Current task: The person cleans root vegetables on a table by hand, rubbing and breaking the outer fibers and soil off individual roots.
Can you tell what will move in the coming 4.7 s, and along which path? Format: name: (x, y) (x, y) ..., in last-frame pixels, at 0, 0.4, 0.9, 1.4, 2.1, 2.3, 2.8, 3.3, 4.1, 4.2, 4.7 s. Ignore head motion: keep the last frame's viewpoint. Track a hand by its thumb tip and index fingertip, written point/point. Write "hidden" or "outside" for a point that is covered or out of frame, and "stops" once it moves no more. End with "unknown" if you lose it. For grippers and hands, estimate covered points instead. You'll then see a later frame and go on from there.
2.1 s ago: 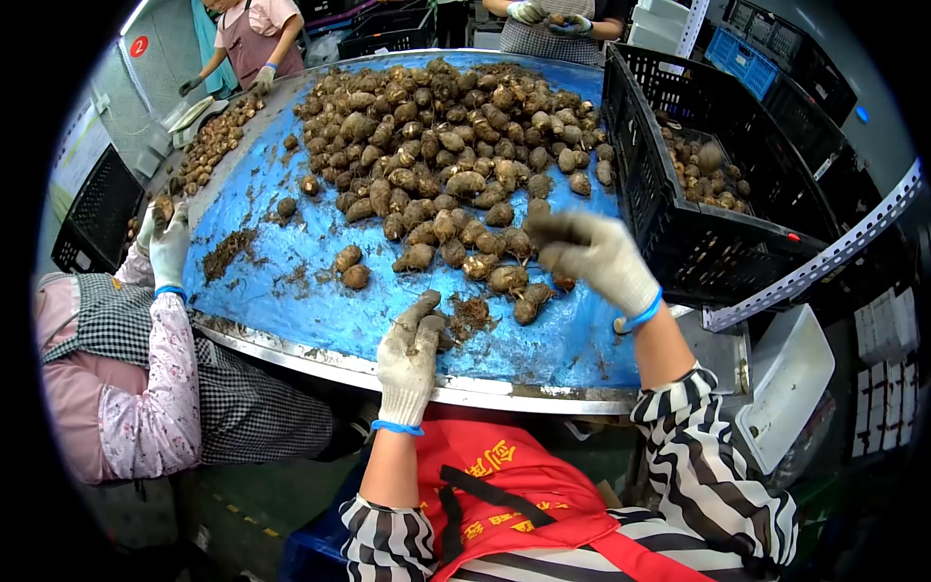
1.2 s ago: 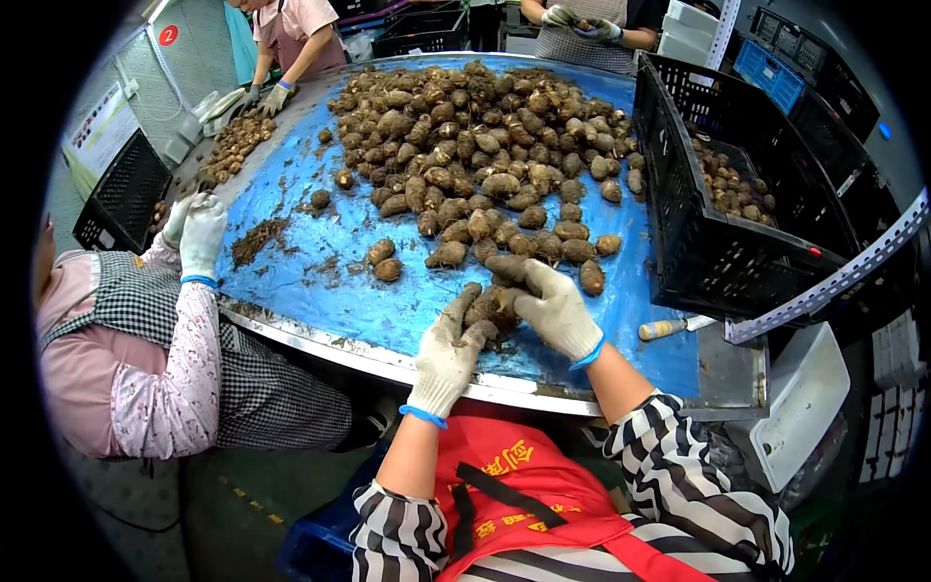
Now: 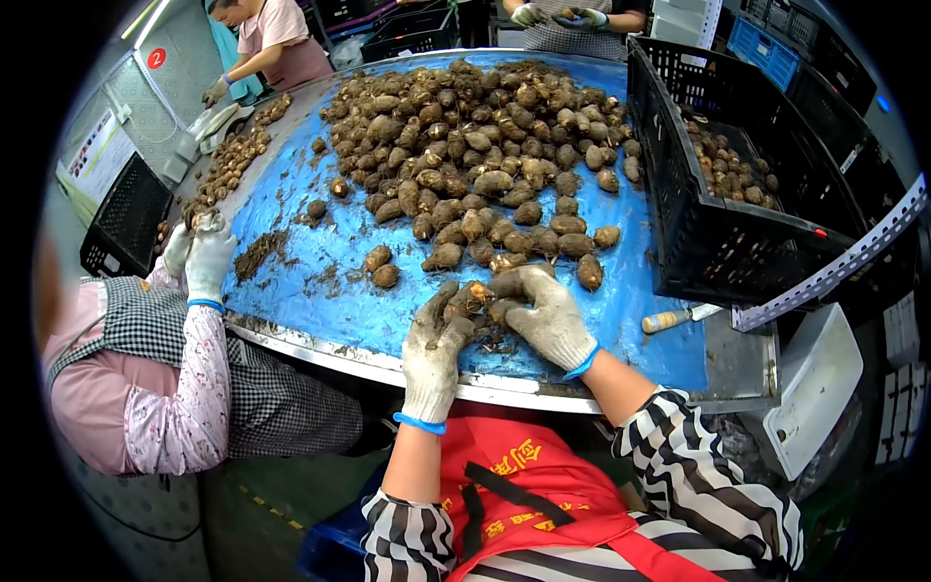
hairy brown taro root: (473, 298) (490, 299) (476, 300) (451, 295) (487, 319) (504, 328) (471, 302) (473, 307) (476, 307) (469, 305) (480, 308)
left hand: (464, 318)/(451, 286) (488, 333)/(465, 285) (482, 328)/(462, 286) (455, 316)/(446, 284) (471, 320)/(478, 307) (485, 326)/(492, 319) (447, 311)/(459, 290) (462, 317)/(472, 295) (468, 320)/(477, 297) (460, 315)/(469, 294) (478, 324)/(475, 296)
right hand: (499, 306)/(502, 291) (505, 299)/(493, 286) (498, 316)/(495, 303) (504, 319)/(503, 309) (508, 318)/(504, 300) (509, 312)/(509, 300) (500, 319)/(493, 296) (511, 303)/(511, 290) (510, 316)/(506, 300) (508, 323)/(504, 310) (510, 313)/(497, 290)

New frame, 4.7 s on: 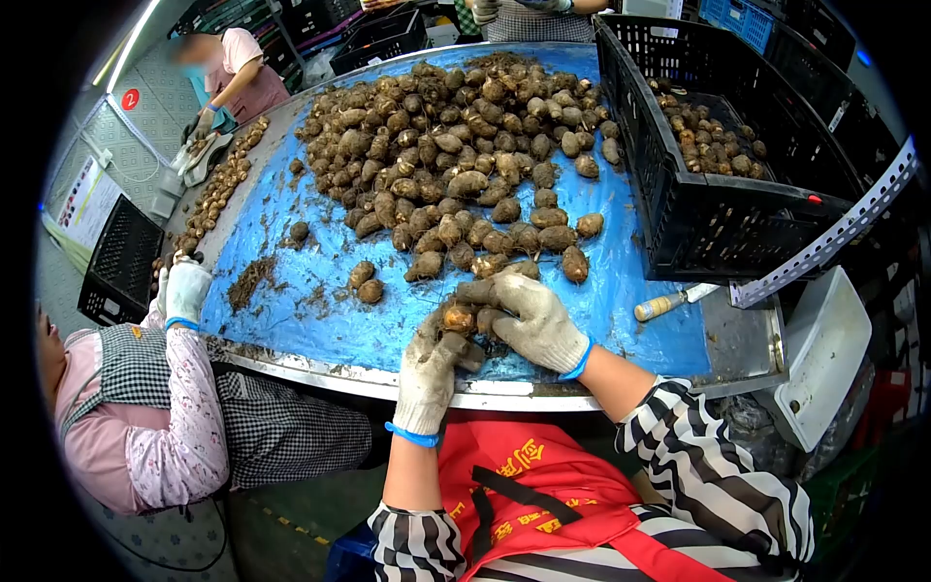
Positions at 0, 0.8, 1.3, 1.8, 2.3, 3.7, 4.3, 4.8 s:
hairy brown taro root: (460, 317) (475, 331) (486, 337) (467, 319) (474, 329) (496, 335) (466, 325) (466, 338)
left hand: (459, 334)/(457, 304) (473, 341)/(474, 319) (484, 351)/(483, 325) (470, 335)/(460, 315) (484, 344)/(463, 318) (491, 358)/(483, 322) (468, 340)/(446, 298) (499, 362)/(457, 300)
right hand: (491, 319)/(473, 297) (498, 336)/(474, 317) (506, 308)/(497, 295) (498, 317)/(495, 298) (497, 314)/(494, 303) (488, 310)/(487, 306) (484, 318)/(478, 306) (501, 289)/(491, 276)

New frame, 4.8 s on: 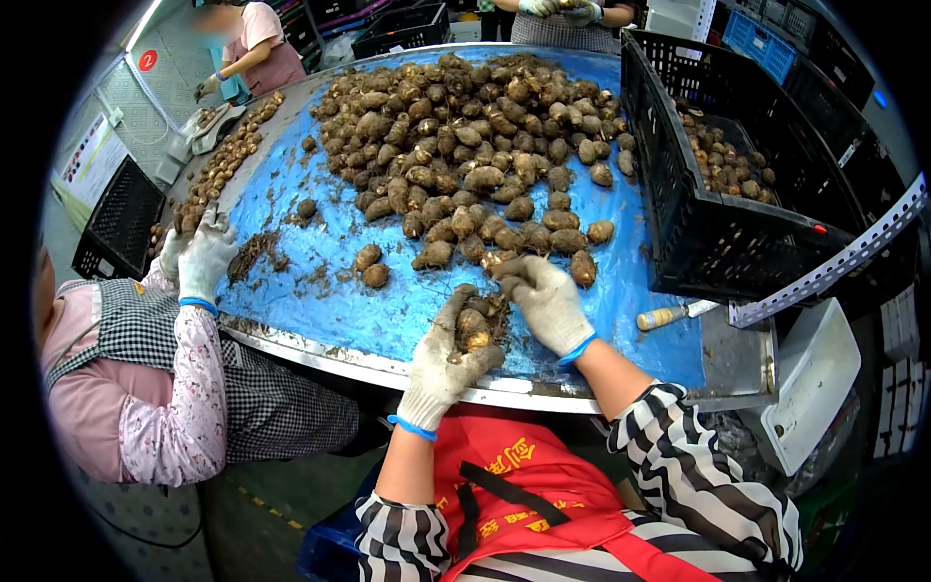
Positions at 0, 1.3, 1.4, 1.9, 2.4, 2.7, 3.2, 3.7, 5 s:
left hand: (504, 357)/(466, 292) (511, 365)/(469, 290) (509, 362)/(468, 288) (494, 365)/(468, 285) (500, 354)/(459, 288) (513, 358)/(459, 285) (510, 349)/(457, 284) (505, 357)/(447, 283) (507, 355)/(469, 291)
right hand: (511, 285)/(502, 271) (527, 289)/(520, 287) (503, 317)/(500, 300) (502, 342)/(497, 331) (506, 312)/(495, 297) (492, 346)/(479, 332) (499, 326)/(481, 306) (523, 276)/(513, 274) (503, 286)/(510, 282)

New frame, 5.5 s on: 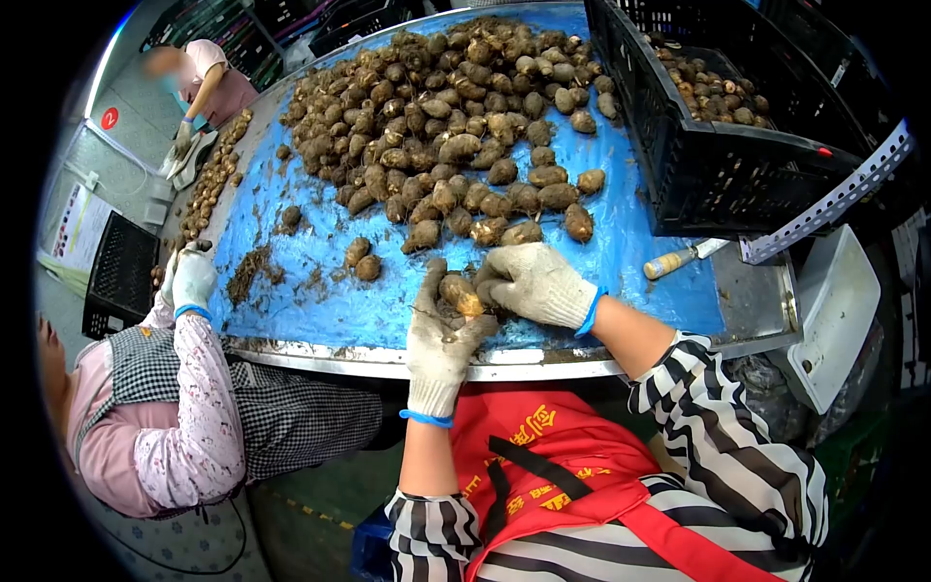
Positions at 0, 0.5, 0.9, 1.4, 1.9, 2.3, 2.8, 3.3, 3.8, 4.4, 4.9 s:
hairy brown taro root: (461, 295) (448, 294) (435, 293) (453, 297) (449, 295) (474, 302) (463, 300) (465, 300) (460, 300) (468, 308) (454, 289)
left hand: (495, 322)/(442, 267) (475, 310)/(433, 269) (460, 314)/(421, 262) (482, 323)/(442, 267) (479, 322)/(436, 263) (497, 326)/(465, 274) (489, 329)/(460, 272) (490, 332)/(453, 267) (476, 328)/(451, 265) (488, 326)/(477, 278) (460, 308)/(458, 267)
right hand: (488, 290)/(485, 274) (479, 305)/(474, 295) (480, 292)/(458, 265) (497, 266)/(490, 253) (480, 311)/(470, 288) (495, 274)/(487, 264) (479, 305)/(481, 289) (486, 312)/(473, 291) (483, 309)/(479, 291) (485, 304)/(474, 292) (493, 269)/(478, 251)

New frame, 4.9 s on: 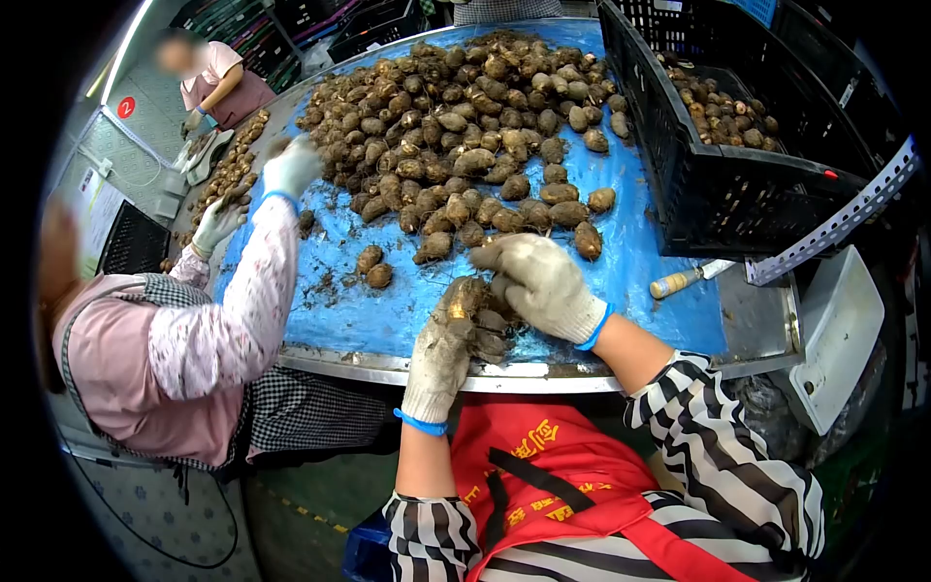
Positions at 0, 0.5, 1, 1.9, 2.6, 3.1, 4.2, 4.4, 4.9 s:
hairy brown taro root: (464, 301) (481, 307) (467, 306) (481, 307) (474, 306) (480, 317) (470, 299) (475, 303) (464, 306)
left hand: (469, 320)/(469, 280) (489, 322)/(483, 291) (449, 307)/(467, 282) (483, 318)/(483, 289) (479, 307)/(489, 291) (496, 337)/(455, 275) (450, 303)/(452, 281) (451, 302)/(469, 290) (460, 305)/(461, 283)
right hand: (502, 283)/(489, 265) (495, 300)/(488, 289) (487, 309)/(473, 284) (504, 292)/(494, 278) (492, 302)/(483, 283) (492, 305)/(486, 288) (485, 295)/(485, 275) (494, 294)/(490, 285) (489, 307)/(483, 287)

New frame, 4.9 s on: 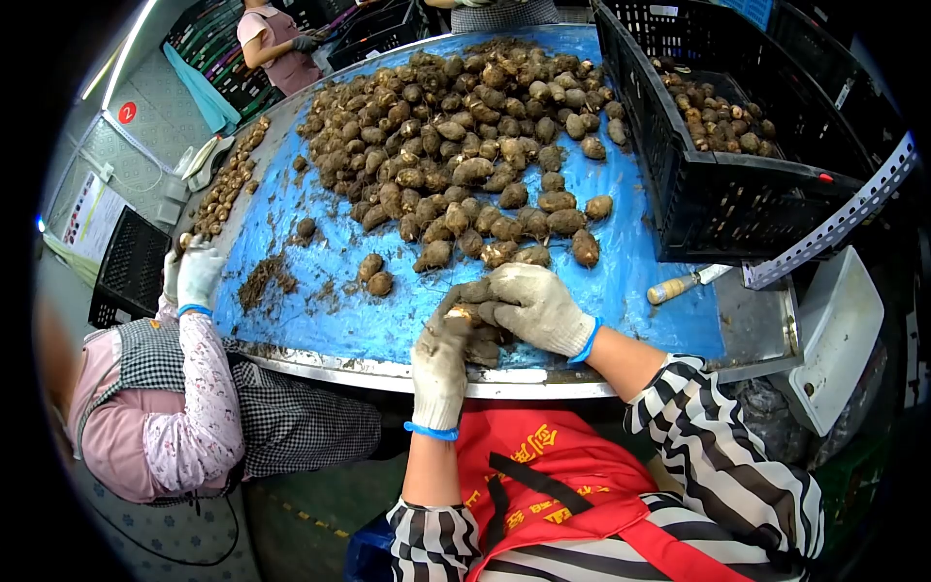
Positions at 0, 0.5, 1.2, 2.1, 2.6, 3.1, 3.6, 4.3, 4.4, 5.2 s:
hairy brown taro root: (464, 314) (473, 313) (503, 357) hidden hidden hidden hidden hidden hidden hidden
brown taro root with white patch: (499, 253) (499, 253) (499, 253) (499, 253) (499, 253) (495, 265) (463, 300) stops
left hand: (459, 313)/(461, 292) (473, 324)/(466, 293) (490, 360)/(494, 326) (466, 308)/(465, 288) (464, 310)/(464, 288) (464, 308)/(462, 289) (458, 314)/(454, 287) (446, 312)/(459, 290) (447, 311)/(458, 290) (464, 317)/(467, 284)
right hand: (488, 315)/(482, 295) (502, 289)/(498, 276) (500, 288)/(504, 284) (542, 257)/(541, 228) (518, 267)/(522, 240) (501, 266)/(507, 247) (484, 304)/(480, 283) (490, 326)/(487, 310) (487, 328)/(489, 311) (482, 313)/(472, 294)

